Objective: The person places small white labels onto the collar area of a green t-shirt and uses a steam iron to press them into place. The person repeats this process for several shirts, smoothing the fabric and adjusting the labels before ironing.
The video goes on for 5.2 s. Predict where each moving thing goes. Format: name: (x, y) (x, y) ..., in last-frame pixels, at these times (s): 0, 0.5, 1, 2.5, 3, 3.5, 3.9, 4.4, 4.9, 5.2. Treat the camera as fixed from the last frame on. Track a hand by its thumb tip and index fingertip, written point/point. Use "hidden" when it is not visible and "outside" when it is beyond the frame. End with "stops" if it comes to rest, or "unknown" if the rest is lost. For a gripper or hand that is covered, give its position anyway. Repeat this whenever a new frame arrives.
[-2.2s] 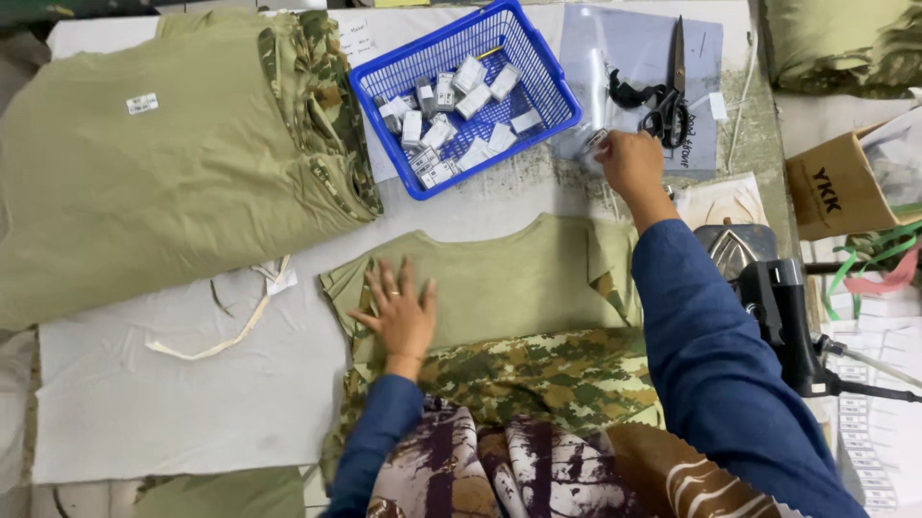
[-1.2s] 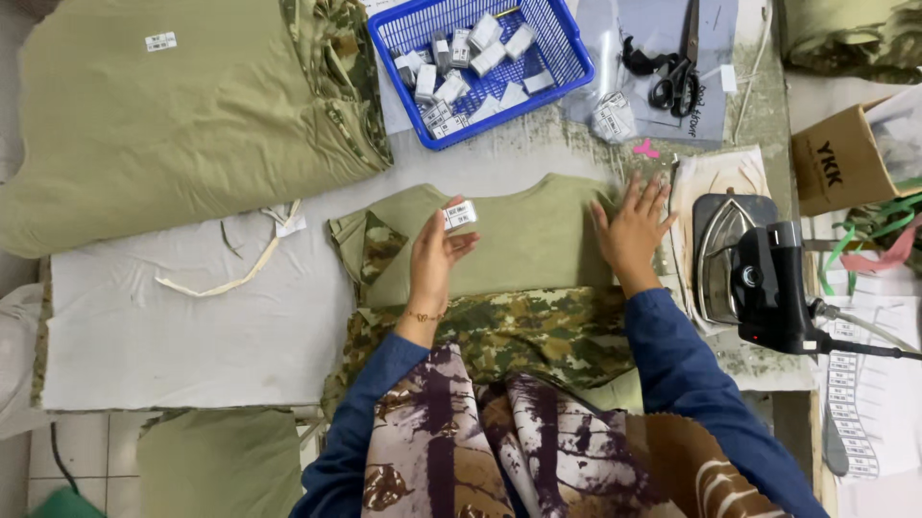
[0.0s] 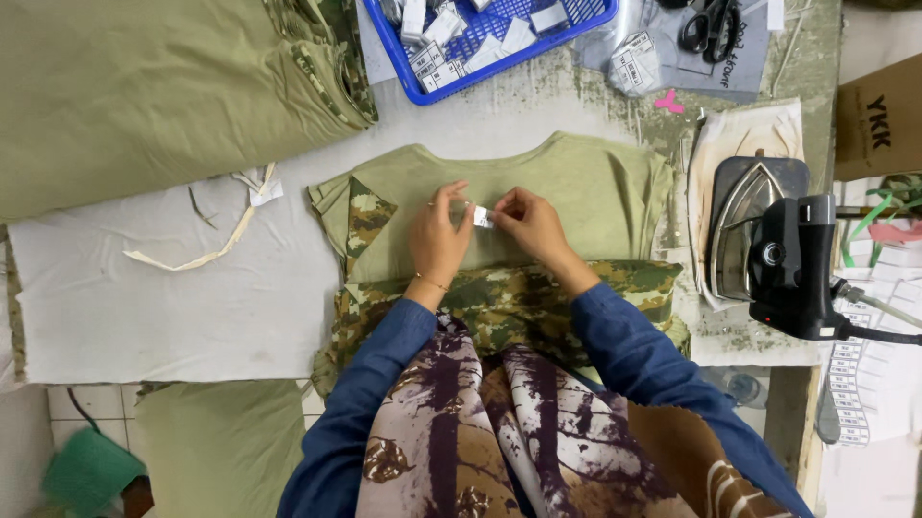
black steam iron: (779, 259) (779, 259) (779, 259) (764, 238) (787, 249) stops
green and camouflage t-shirt: hidden hidden hidden hidden (496, 283) (506, 256) (492, 210) (490, 209) (482, 212) (495, 215)
left hand: (473, 213)/(460, 186) (463, 221)/(411, 173) (432, 204)/(396, 173) (448, 264)/(437, 241) (493, 303)/(487, 286) (462, 290)/(434, 267) (418, 188)/(392, 185) (390, 171)/(389, 176) (379, 147)/(363, 124) (435, 218)/(407, 178)
right hand: (492, 220)/(496, 210) (497, 211)/(514, 197) (638, 174)/(690, 153) (786, 170)/(819, 171) (506, 280)/(509, 284) (605, 246)/(596, 226) (588, 159)/(598, 155) (584, 152)/(593, 153) (585, 157)/(602, 125) (576, 191)/(614, 145)

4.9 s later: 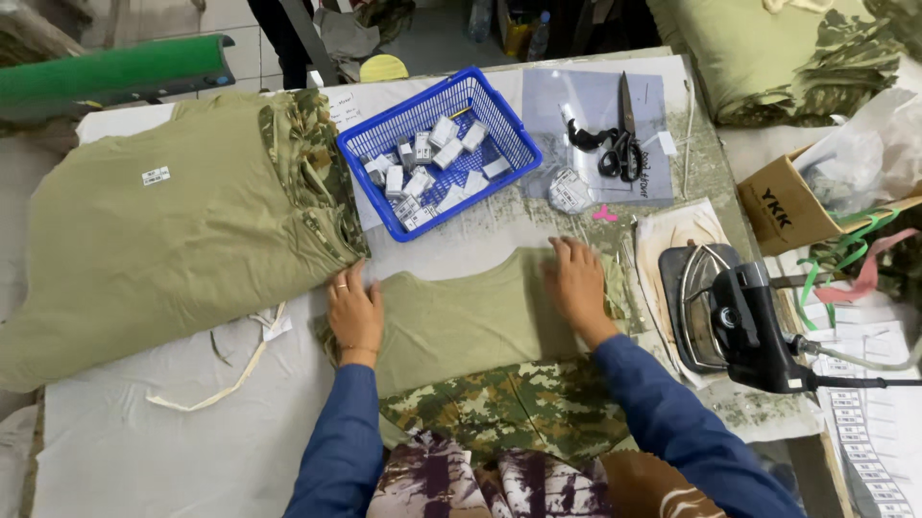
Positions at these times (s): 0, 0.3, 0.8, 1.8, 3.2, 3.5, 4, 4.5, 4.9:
black steam iron: (736, 322) (736, 322) (736, 322) (736, 322) (479, 325) (671, 303) (732, 320) stops
small white label: hidden hidden (573, 185) (489, 319) hidden (485, 323) stops
green and camouflage t-shirt: hidden hidden hidden hidden hidden hidden hidden (489, 385) (491, 365)
left hand: (375, 281)/(361, 265) (427, 334)/(400, 303) (429, 327)/(411, 297) (476, 327)/(429, 291) (361, 322)/(341, 302) (386, 315)/(364, 295) (476, 395)/(470, 375) (452, 410)/(446, 397) (393, 379)/(387, 371)
right hand: (546, 268)/(554, 242) (544, 297)/(568, 255) (569, 189)/(575, 187) (504, 320)/(519, 306) (434, 340)/(439, 311) (643, 255)/(670, 254) (493, 430)/(498, 396) (480, 424)/(500, 403) (593, 358)/(589, 352)

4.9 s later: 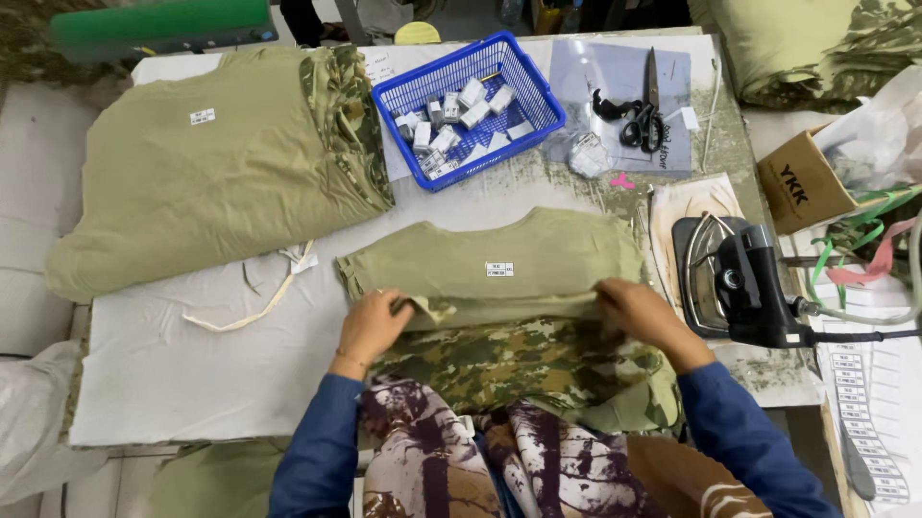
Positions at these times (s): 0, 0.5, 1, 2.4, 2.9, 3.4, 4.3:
black steam iron: (739, 282) (739, 282) (739, 282) (739, 282) (739, 282) (739, 282) (536, 254)
green and camouflage t-shirt: (501, 309) (495, 279) (488, 272) stops
left hand: (409, 307)/(403, 302) (417, 238)/(405, 238) (456, 269)/(442, 241) (505, 291)/(503, 252) (472, 266)/(440, 239) (477, 275)/(433, 238) (397, 258)/(379, 237)
right hand: (600, 305)/(597, 301) (584, 229)/(586, 221) (599, 196)/(623, 167) (499, 272)/(498, 273) (507, 266)/(509, 257) (503, 269)/(520, 263) (492, 274)/(490, 244)

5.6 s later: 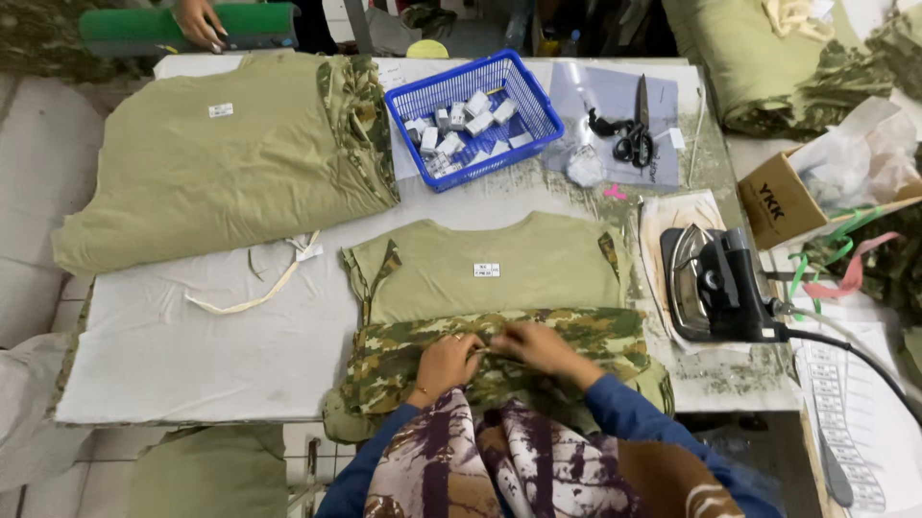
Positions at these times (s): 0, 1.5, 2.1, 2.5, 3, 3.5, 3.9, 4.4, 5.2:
small white label: hidden hidden hidden (586, 155) (522, 230) (511, 275) (497, 268) stops
green and camouflage t-shirt: (487, 342) (490, 272) stops
left hand: (479, 358)/(478, 347) (482, 293)/(483, 266) (430, 265)/(412, 240) (430, 266)/(412, 242) (504, 256)/(507, 245) (515, 295)/(495, 251) (479, 276)/(461, 253) (486, 273)/(448, 237) (455, 263)/(422, 236)
right hand: (492, 345)/(502, 345) (522, 293)/(526, 260) (576, 163)/(580, 145) (586, 163)/(594, 151) (516, 219)/(530, 222) (499, 284)/(515, 240) (502, 271)/(506, 263) (510, 271)/(531, 267) (606, 235)/(648, 225)

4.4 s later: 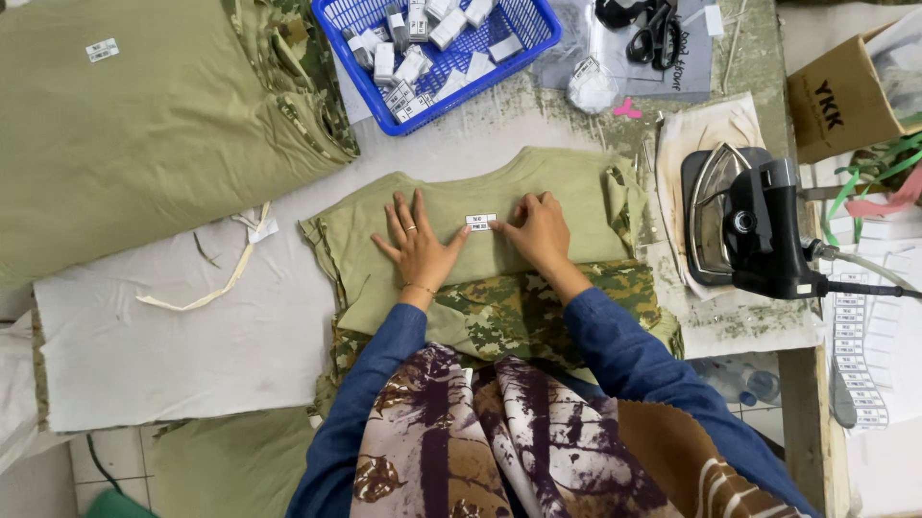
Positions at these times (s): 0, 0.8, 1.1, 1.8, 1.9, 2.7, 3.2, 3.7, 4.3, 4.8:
black steam iron: (751, 226) (751, 226) (732, 218) (570, 215) (653, 199) (748, 222) stops
green and camouflage t-shirt: hidden hidden hidden hidden hidden (463, 301) (479, 221) (477, 229) stops
left hand: (467, 233)/(418, 194) (430, 223)/(387, 195) (390, 226)/(358, 200) (398, 262)/(384, 240) (430, 295)/(430, 275) (427, 300)/(416, 295) (392, 201)/(379, 195) (381, 189)/(368, 162) (410, 232)/(393, 199) (408, 231)/(390, 198)
right hand: (495, 228)/(520, 219) (610, 173)/(662, 155) (735, 155)/(774, 160) (545, 183)/(568, 169) (635, 143)/(662, 148) (502, 300)/(486, 270) (568, 179)/(579, 155) (576, 148)/(595, 120) (553, 164)/(557, 136) (584, 89)/(580, 81)

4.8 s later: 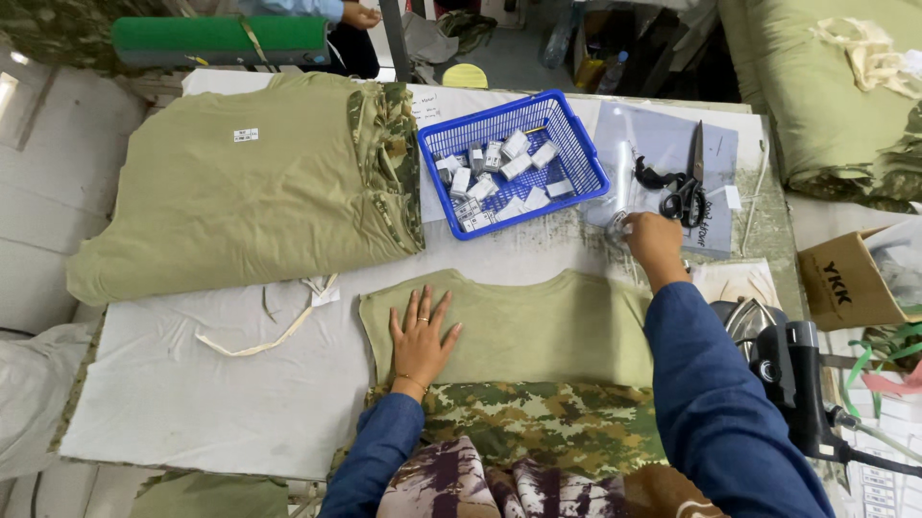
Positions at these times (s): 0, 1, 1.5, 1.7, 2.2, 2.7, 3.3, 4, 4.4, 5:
black steam iron: (778, 374) (778, 374) (778, 374) (778, 374) (778, 374) (778, 374) (778, 374) (778, 374) (771, 377) (521, 335)
small white label: (622, 223) (528, 339) (535, 361) (552, 362) (545, 353) (531, 376) (522, 334) stops
left hand: (459, 327)/(449, 295) (533, 341)/(534, 318) (548, 370)/(525, 318) (545, 369)/(555, 358) (537, 360)/(516, 318) (523, 371)/(517, 332) (501, 339)/(469, 298) (499, 340)/(470, 299) (433, 315)/(410, 290) (401, 312)/(386, 292)
right hand: (627, 235)/(624, 228) (517, 384)/(557, 333) (568, 356)/(573, 343) (543, 367)/(548, 341) (554, 355)/(558, 338) (537, 367)/(537, 356) (535, 334)/(556, 328) (530, 334)/(554, 330) (782, 325)/(810, 327) (475, 342)/(475, 317)

